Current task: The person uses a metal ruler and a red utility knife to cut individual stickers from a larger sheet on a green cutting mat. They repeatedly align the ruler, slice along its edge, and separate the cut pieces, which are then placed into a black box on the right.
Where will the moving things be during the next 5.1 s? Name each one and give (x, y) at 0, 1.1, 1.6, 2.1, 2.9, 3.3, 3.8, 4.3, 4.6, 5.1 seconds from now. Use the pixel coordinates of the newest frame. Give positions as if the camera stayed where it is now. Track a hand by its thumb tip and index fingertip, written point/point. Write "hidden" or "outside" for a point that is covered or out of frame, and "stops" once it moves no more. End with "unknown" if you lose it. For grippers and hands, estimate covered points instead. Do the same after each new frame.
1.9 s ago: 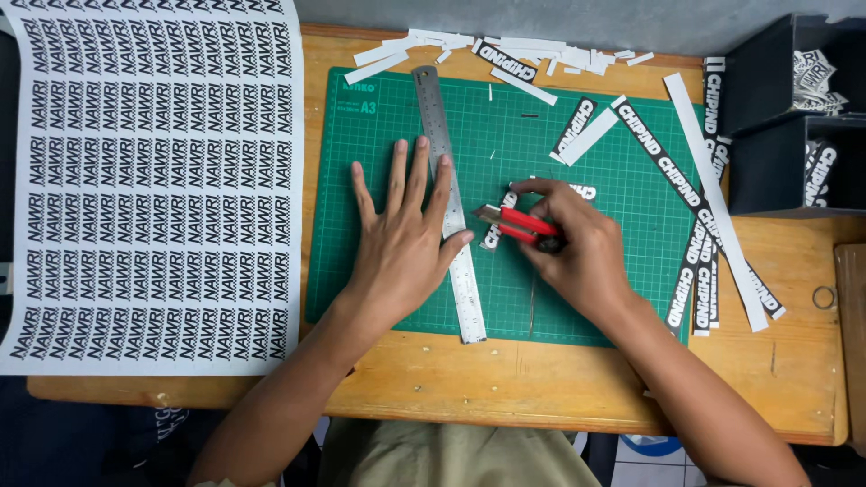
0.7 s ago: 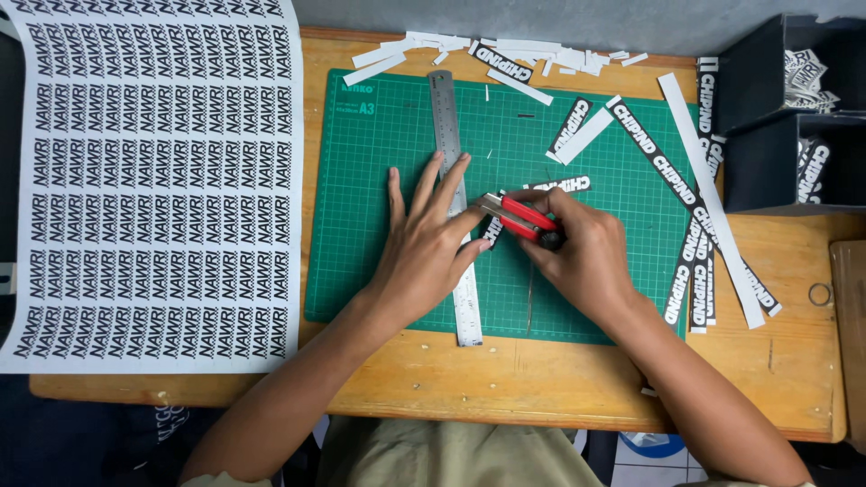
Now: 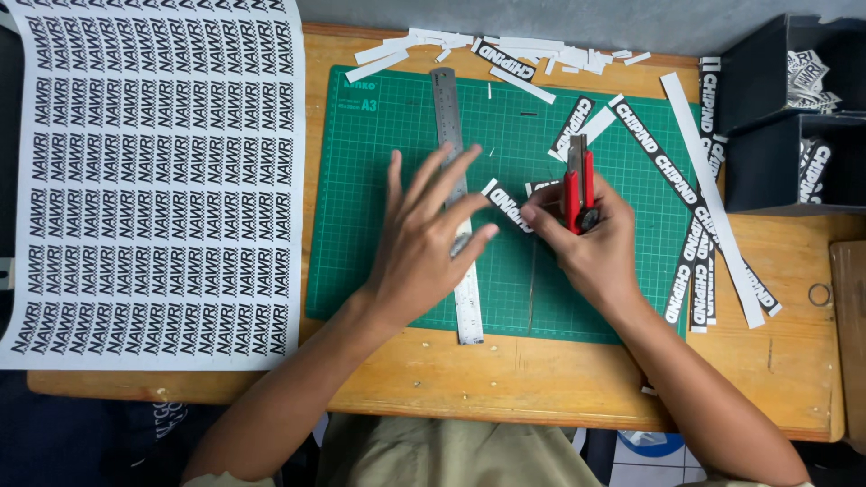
red utility knife: (579, 187) (538, 181) (542, 180) (530, 181) (530, 184) (508, 233) (486, 235) (555, 214) (562, 209) (558, 203)
black CHIPIND sticker: (510, 207) (505, 215) (506, 216) (505, 217) (506, 217) (511, 217) (511, 217) (511, 217) (511, 217) (501, 252)
left hand: (496, 228)/(489, 207) (467, 238)/(469, 170) (476, 240)/(470, 166) (476, 246)/(472, 168) (477, 243)/(469, 166) (479, 244)/(469, 174) (472, 243)/(470, 182) (478, 239)/(481, 185) (512, 278)/(512, 221) (508, 270)/(507, 232)
right hand: (523, 206)/(559, 213) (526, 210)/(543, 194) (521, 213)/(556, 188) (515, 216)/(547, 187) (517, 216)/(545, 187) (509, 261)/(502, 205) (497, 282)/(489, 219) (555, 253)/(560, 204) (547, 228)/(555, 212) (529, 225)/(545, 213)

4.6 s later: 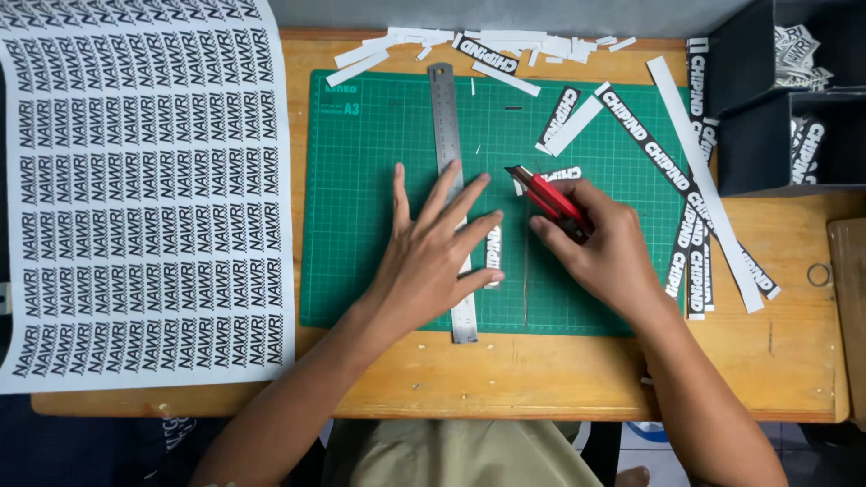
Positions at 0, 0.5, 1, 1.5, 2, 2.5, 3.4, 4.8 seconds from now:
red utility knife: (549, 202) (545, 196) (552, 208) (809, 197) (849, 201) (599, 164) (534, 209) (515, 222)
black CHIPIND sticker: (494, 254) (490, 249) (513, 242) hidden hidden hidden hidden hidden
black CHIPIND sticker: (552, 179) (552, 179) (552, 179) (552, 179) (552, 179) (552, 179) (503, 204) hidden
left hand: (503, 274)/(499, 216) (499, 266)/(496, 228) (523, 258)/(524, 220) (540, 264)/(537, 233) (562, 298)/(581, 257) (527, 225)/(526, 181) (502, 213)/(501, 194) (473, 209)/(486, 190)
right hand: (535, 221)/(542, 205) (517, 220)/(533, 207) (506, 241)/(530, 223) (770, 227)/(790, 237) (817, 255)/(849, 254) (589, 206)/(610, 191) (532, 221)/(545, 214) (530, 246)/(531, 231)

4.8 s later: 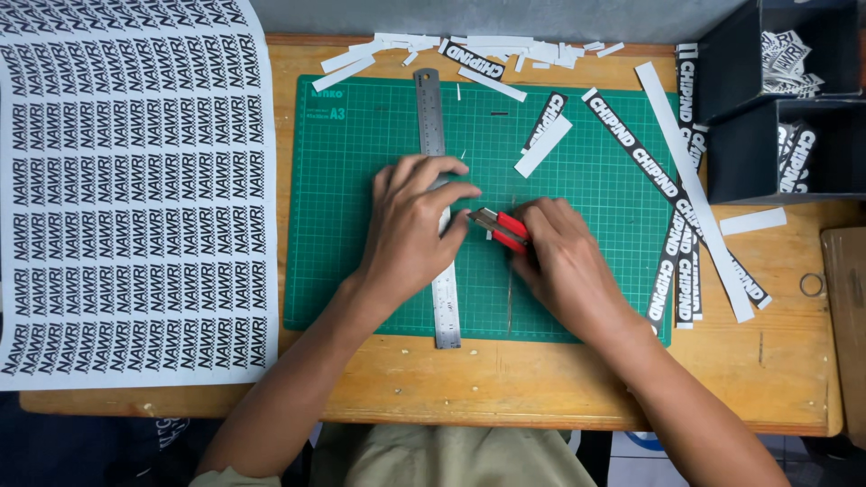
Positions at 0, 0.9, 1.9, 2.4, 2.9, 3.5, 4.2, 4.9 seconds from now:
red utility knife: (506, 230) (541, 222) (614, 215) (610, 213) (613, 210) (605, 205) (575, 214) (512, 195)
black CHIPIND sticker: hidden (515, 241) (525, 204) (521, 197) (522, 197) (557, 220) (509, 222) (464, 217)
left hand: (462, 217)/(475, 199) (501, 237)/(493, 209) (508, 225)/(511, 188) (502, 211)/(506, 181) (502, 212)/(503, 183) (447, 205)/(441, 172) (418, 249)/(438, 179) (427, 250)/(440, 181)
right hand: (521, 255)/(521, 239) (549, 237)/(542, 208) (559, 206)/(559, 205) (553, 211)/(551, 209) (553, 203)/(552, 199) (553, 204)/(555, 193) (532, 215)/(541, 202) (490, 212)/(500, 201)

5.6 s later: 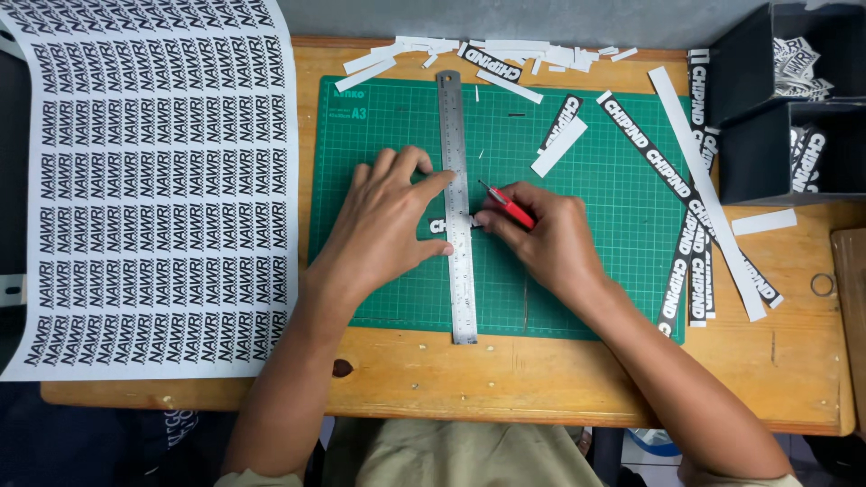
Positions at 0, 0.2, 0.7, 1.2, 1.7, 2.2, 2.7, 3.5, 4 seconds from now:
metal ruler: (457, 207) (464, 205) (480, 203) (482, 204) (484, 205) (485, 206) (483, 204) stops
red utility knife: (510, 207) (525, 204) (540, 204) (534, 194) (536, 190) (535, 190) (528, 210) (501, 230) (494, 245)
left hand: (440, 256)/(449, 181) (453, 254)/(460, 180) (499, 262)/(479, 167) (501, 264)/(483, 167) (501, 261)/(481, 173) (501, 268)/(488, 183) (500, 265)/(486, 188) (487, 272)/(485, 213) (470, 265)/(483, 216)
right hand: (482, 217)/(487, 206) (497, 215)/(497, 199) (516, 212)/(513, 195) (529, 224)/(541, 197) (530, 219)/(542, 196) (532, 218)/(543, 192) (527, 240)/(534, 182) (510, 285)/(507, 223) (497, 299)/(506, 228)

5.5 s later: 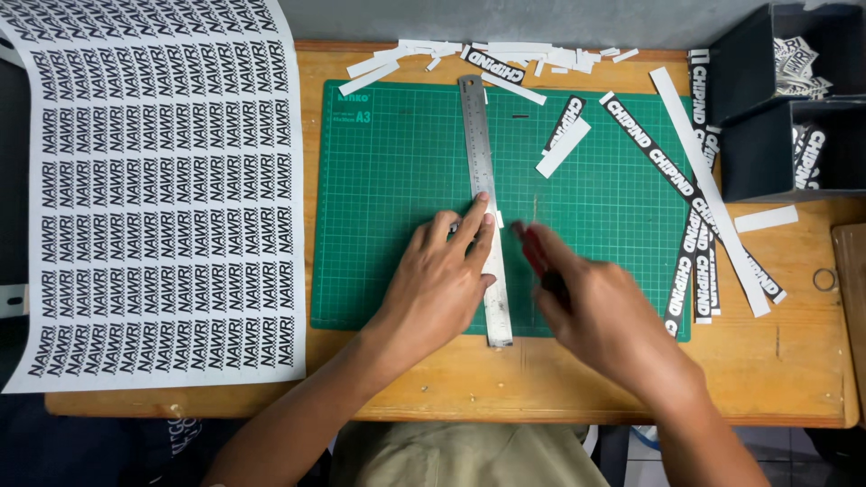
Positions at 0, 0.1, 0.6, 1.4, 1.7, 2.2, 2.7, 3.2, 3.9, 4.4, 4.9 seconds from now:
red utility knife: (537, 254) (554, 219) (543, 233) (598, 171) (551, 146) (557, 81) (549, 90) (544, 125) (572, 99) (515, 205) (512, 229)
left hand: (492, 278)/(490, 218) (492, 279)/(490, 219) (493, 277)/(499, 219) (482, 250)/(481, 190) (472, 248)/(472, 204) (481, 257)/(490, 208) (481, 264)/(482, 212) (439, 235)/(452, 203) (438, 234)/(449, 211) (444, 228)/(440, 220) (456, 241)/(458, 207)
right hand: (542, 291)/(525, 229) (561, 253)/(548, 192) (570, 262)/(531, 212) (603, 204)/(606, 162) (573, 169)/(558, 136) (579, 116)/(563, 73) (573, 121)/(558, 81) (567, 148)/(551, 113) (588, 136)/(583, 93) (537, 230)/(522, 193) (531, 241)/(514, 219)

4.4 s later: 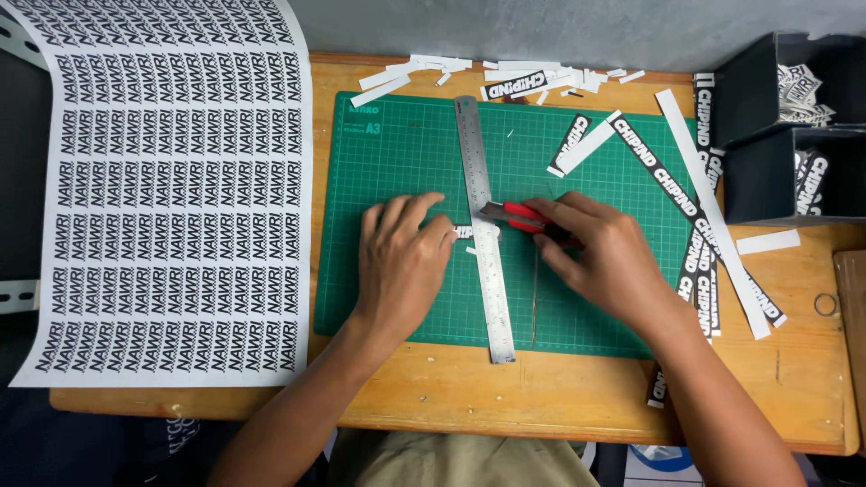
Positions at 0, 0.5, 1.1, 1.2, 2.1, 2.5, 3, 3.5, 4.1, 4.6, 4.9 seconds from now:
red utility knife: (521, 218) (517, 241) (515, 246) (517, 246) (579, 178) (602, 153) (557, 141) (525, 221) (584, 213) (620, 162) (608, 176)
left hand: (450, 238)/(446, 230) (462, 251)/(465, 218) (460, 253)/(445, 162) (457, 251)/(442, 160) (466, 211)/(362, 137) (494, 243)/(491, 200) (495, 251)/(493, 210) (485, 223)/(473, 198) (490, 223)/(491, 221) (495, 242)/(502, 226) (448, 228)/(458, 197)
right hand: (543, 243)/(528, 205) (536, 253)/(520, 231) (532, 261)/(517, 238) (531, 260)/(519, 239) (580, 195)/(578, 169) (583, 174)/(612, 125) (569, 164)/(570, 132) (522, 238)/(519, 203) (534, 254)/(538, 218) (571, 180)/(587, 136) (583, 187)/(580, 151)

